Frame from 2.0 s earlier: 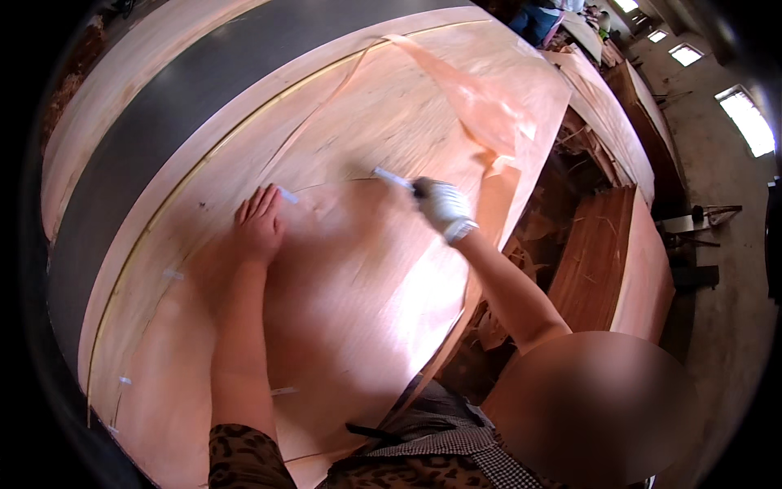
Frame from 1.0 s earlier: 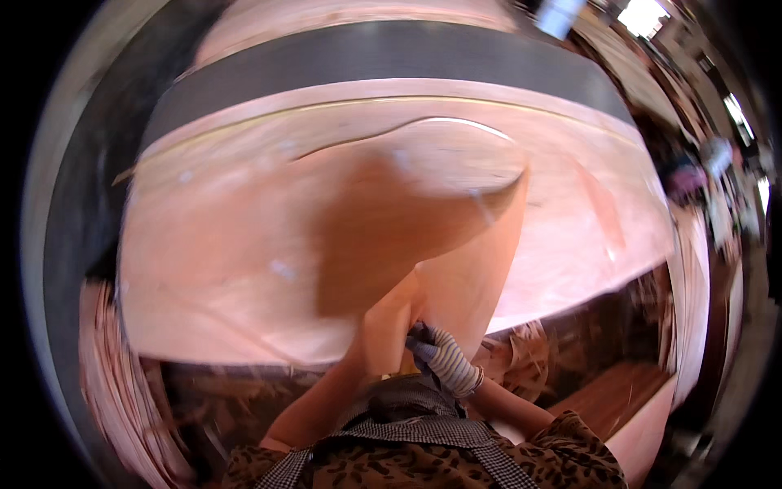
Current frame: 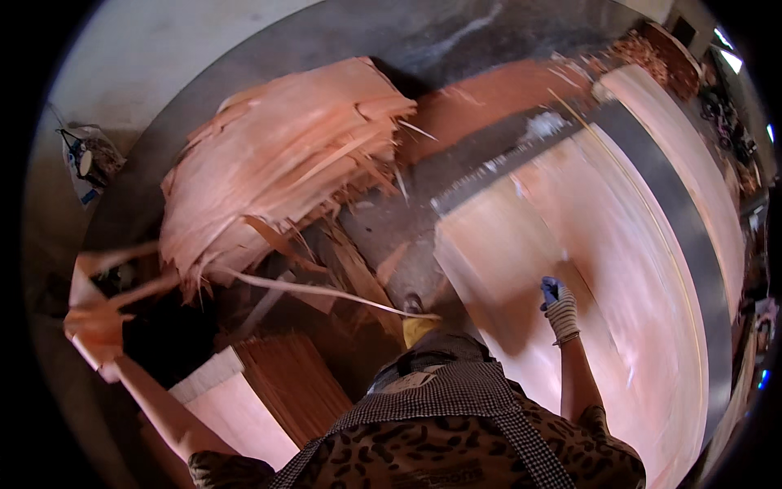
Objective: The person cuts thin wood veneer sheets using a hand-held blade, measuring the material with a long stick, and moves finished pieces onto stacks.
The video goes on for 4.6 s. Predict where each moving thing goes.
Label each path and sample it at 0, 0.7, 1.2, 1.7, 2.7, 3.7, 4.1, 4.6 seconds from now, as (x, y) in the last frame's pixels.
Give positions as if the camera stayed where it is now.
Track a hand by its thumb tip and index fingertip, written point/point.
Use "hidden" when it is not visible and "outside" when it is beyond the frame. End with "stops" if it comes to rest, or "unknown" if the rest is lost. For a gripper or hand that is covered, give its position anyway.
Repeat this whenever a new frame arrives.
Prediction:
long bamboo stick: (660, 216) (660, 216) (660, 216) (641, 237) (598, 243) (601, 164) (480, 172) (466, 242)
dark hand-held blade: (549, 289) (498, 199) (499, 235) hidden hidden hidden hidden (460, 145)
irregular veneer offcut: (100, 312) (168, 105) hidden hidden hidden hidden hidden hidden
large taped veneer sheet: (611, 293) (611, 293) (611, 293) (611, 293) (611, 293) (603, 300) (616, 259) (605, 308)
left hand: (84, 332)/(76, 322) (188, 122)/(188, 119) (386, 100)/(389, 101) (544, 120)/(544, 118) (546, 163)/(554, 174) (579, 173)/(582, 180) (619, 136)/(618, 148) (569, 165)/(567, 170)
right hand: (538, 285)/(536, 281) (500, 206)/(504, 202) (487, 219)/(492, 216) (491, 164)/(501, 164) (476, 114)/(476, 125) (441, 112)/(437, 118) (447, 118)/(441, 116) (487, 170)/(481, 168)

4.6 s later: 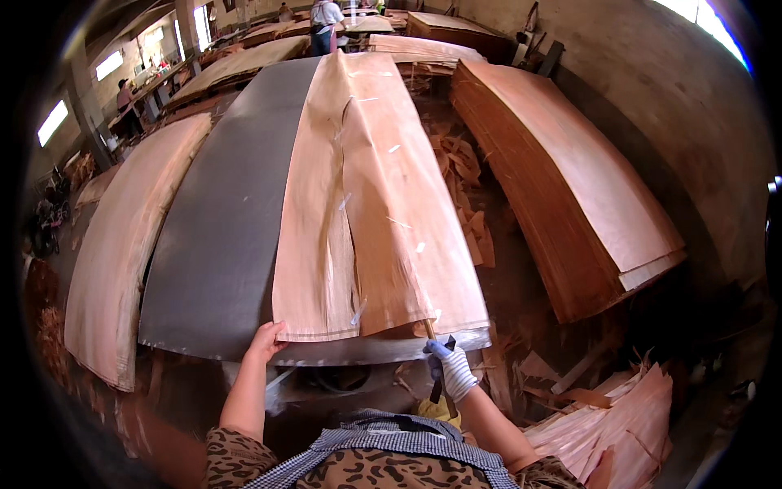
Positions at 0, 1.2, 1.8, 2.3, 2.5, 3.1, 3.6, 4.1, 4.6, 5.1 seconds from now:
long bamboo stick: (430, 330) hidden hidden hidden hidden hidden hidden hidden hidden (606, 296)
dark hand-held blade: (437, 385) (651, 291) (666, 269) (644, 270) (636, 276) (634, 269) (632, 271) (629, 282) hidden hidden
large taped veneer sheet: (367, 196) (538, 189) (537, 190) (534, 194) (528, 195) (526, 188) (519, 206) (532, 238) (544, 239) (548, 203)
left hand: (283, 322)/(286, 322) (536, 287)/(531, 293) (490, 315)/(498, 314) (484, 310)/(487, 306) (478, 316)/(478, 311) (457, 303)/(454, 300) (468, 302)/(462, 304) (483, 307)/(482, 310) (493, 305)/(497, 317) (556, 297)/(556, 290)
right hand: (432, 341)/(430, 351) (645, 288)/(642, 293) (658, 268)/(661, 267) (637, 267)/(638, 267) (631, 275)/(633, 276) (628, 268)/(631, 267) (626, 268)/(627, 266) (625, 281)/(624, 281) (630, 297)/(629, 293) (616, 309)/(615, 309)

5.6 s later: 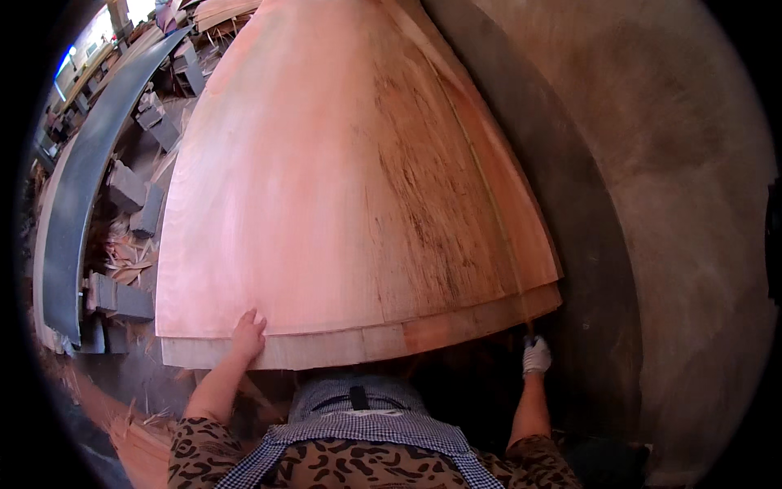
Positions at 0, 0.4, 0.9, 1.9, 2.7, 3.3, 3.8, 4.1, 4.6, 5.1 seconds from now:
long bamboo stick: (481, 174) (501, 159) (475, 147) (312, 100) (88, 133) (43, 231) hidden hidden hidden hidden
dark hand-held blade: hidden hidden hidden (369, 285) (88, 258) (52, 331) hidden hidden hidden hidden
ragged dark-streaked veneer strip: (422, 220) (422, 220) (420, 213) (212, 419) (111, 352) hidden hidden hidden hidden hidden
left hand: (260, 334)/(265, 321) (385, 304)/(372, 301) (366, 289)/(370, 277) (87, 386)/(90, 384) (119, 443)/(127, 448) unknown
right hand: (532, 339)/(539, 340) (555, 315)/(562, 315) (510, 293)/(517, 290) (338, 226)/(345, 231) (83, 252)/(87, 256) (41, 308)/(43, 310) unknown

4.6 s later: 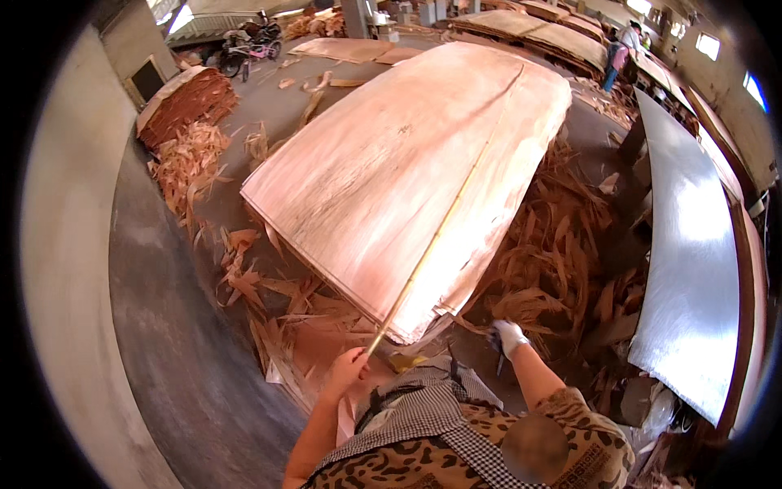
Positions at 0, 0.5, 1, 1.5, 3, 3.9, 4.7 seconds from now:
long bamboo stick: (450, 210) (396, 213) (408, 219) (408, 219) (334, 289) (408, 321) hidden
dark hand-held blade: (500, 358) (415, 366) (399, 377) (364, 337) hidden (364, 347) (588, 472)
large dark-streaked veneer sheet: (415, 171) (415, 171) (415, 171) (406, 210) (339, 176) (387, 147) (624, 243)
left hand: (368, 356)/(371, 353) (324, 309)/(327, 312) (327, 325)/(331, 325) (386, 314)/(384, 310) (302, 256)/(302, 261) (302, 221)/(310, 225) (519, 332)/(520, 340)
right hand: (497, 322)/(496, 326) (415, 328)/(417, 329) (417, 356)/(423, 356) (378, 314)/(383, 314) (331, 301)/(339, 303) (394, 315)/(397, 321) (619, 441)/(618, 444)

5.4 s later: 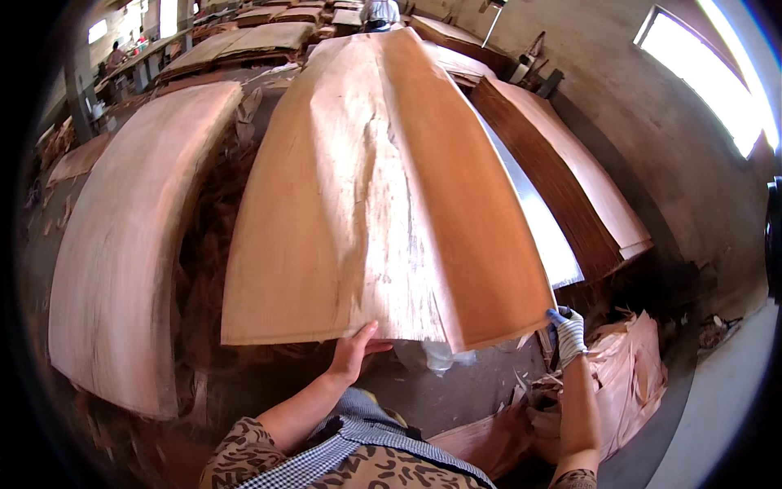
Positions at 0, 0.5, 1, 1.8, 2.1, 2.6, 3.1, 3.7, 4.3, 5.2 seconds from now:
long bamboo stick: hidden hidden (548, 309) (542, 276) (571, 297) (551, 297) (526, 239) (525, 222) stops
dark hand-held blade: (556, 333) (567, 316) hidden hidden hidden hidden hidden hidden hidden hidden
large dark-streaked veneer sheet: (379, 189) (395, 195) (396, 175) (397, 184) (412, 184) (417, 193) (430, 202) stops
white tape strip: hidden hidden hidden hidden hidden hidden hidden (444, 404) (438, 369) (526, 419)
left hand: (374, 324)/(382, 319) (439, 320)/(448, 326) (392, 309)/(399, 308) (388, 317)/(390, 320) (391, 318)/(393, 322) (400, 318)/(403, 323) (439, 347)/(436, 349) (515, 389)/(508, 389) (509, 362)/(505, 354) (518, 346)/(524, 332)
right hand: (550, 309)/(553, 311) (556, 284)/(561, 287) (557, 329)/(559, 330) (554, 276)/(555, 272) (577, 312)/(579, 316) (558, 313)/(561, 316) (551, 306)/(557, 306) (529, 394)/(528, 386) (530, 365)/(528, 366) (582, 417)/(581, 418)

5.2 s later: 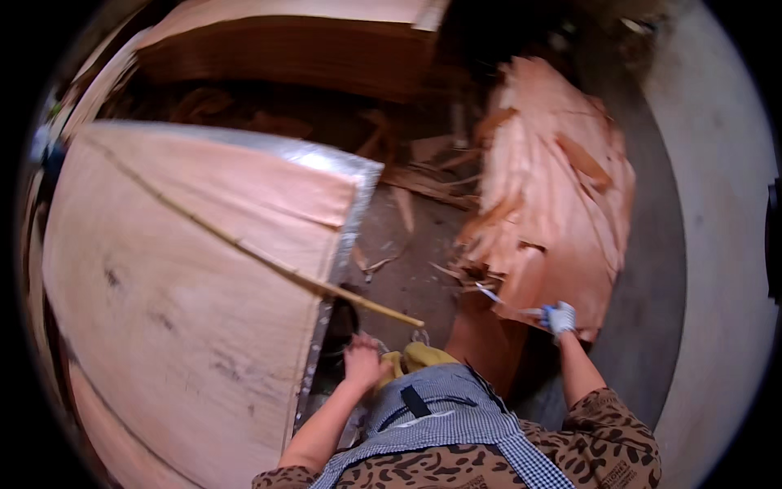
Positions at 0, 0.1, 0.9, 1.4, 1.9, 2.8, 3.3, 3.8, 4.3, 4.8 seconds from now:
dark hand-held blade: hidden hidden hidden hidden hidden hidden (153, 37) (104, 33) (94, 65) (93, 109)
large dark-streaked veneer sheet: (177, 293) (177, 293) (177, 293) (177, 293) (177, 293) (177, 293) (121, 256) (96, 211) stops
white tape strip: (491, 295) (477, 322) (383, 220) (383, 190) (385, 106) (242, 66) stops
folded veneer piece: (583, 163) (583, 163) (583, 163) (577, 172) (458, 52) (233, 8) (145, 47) (90, 52) (82, 79) (64, 127)
left hand: (381, 360)/(371, 336) (456, 373)/(455, 341) (454, 188)/(455, 188) (416, 110)/(416, 116) outside (161, 49)/(145, 62) (164, 149)/(155, 154) (144, 114)/(132, 125) (74, 87)/(75, 89) unknown
right hand: (544, 313)/(544, 317) (500, 324)/(499, 326) (572, 190)/(569, 184) (570, 172)/(569, 172) (477, 61)/(470, 59) outside (153, 36)/(147, 41) unknown

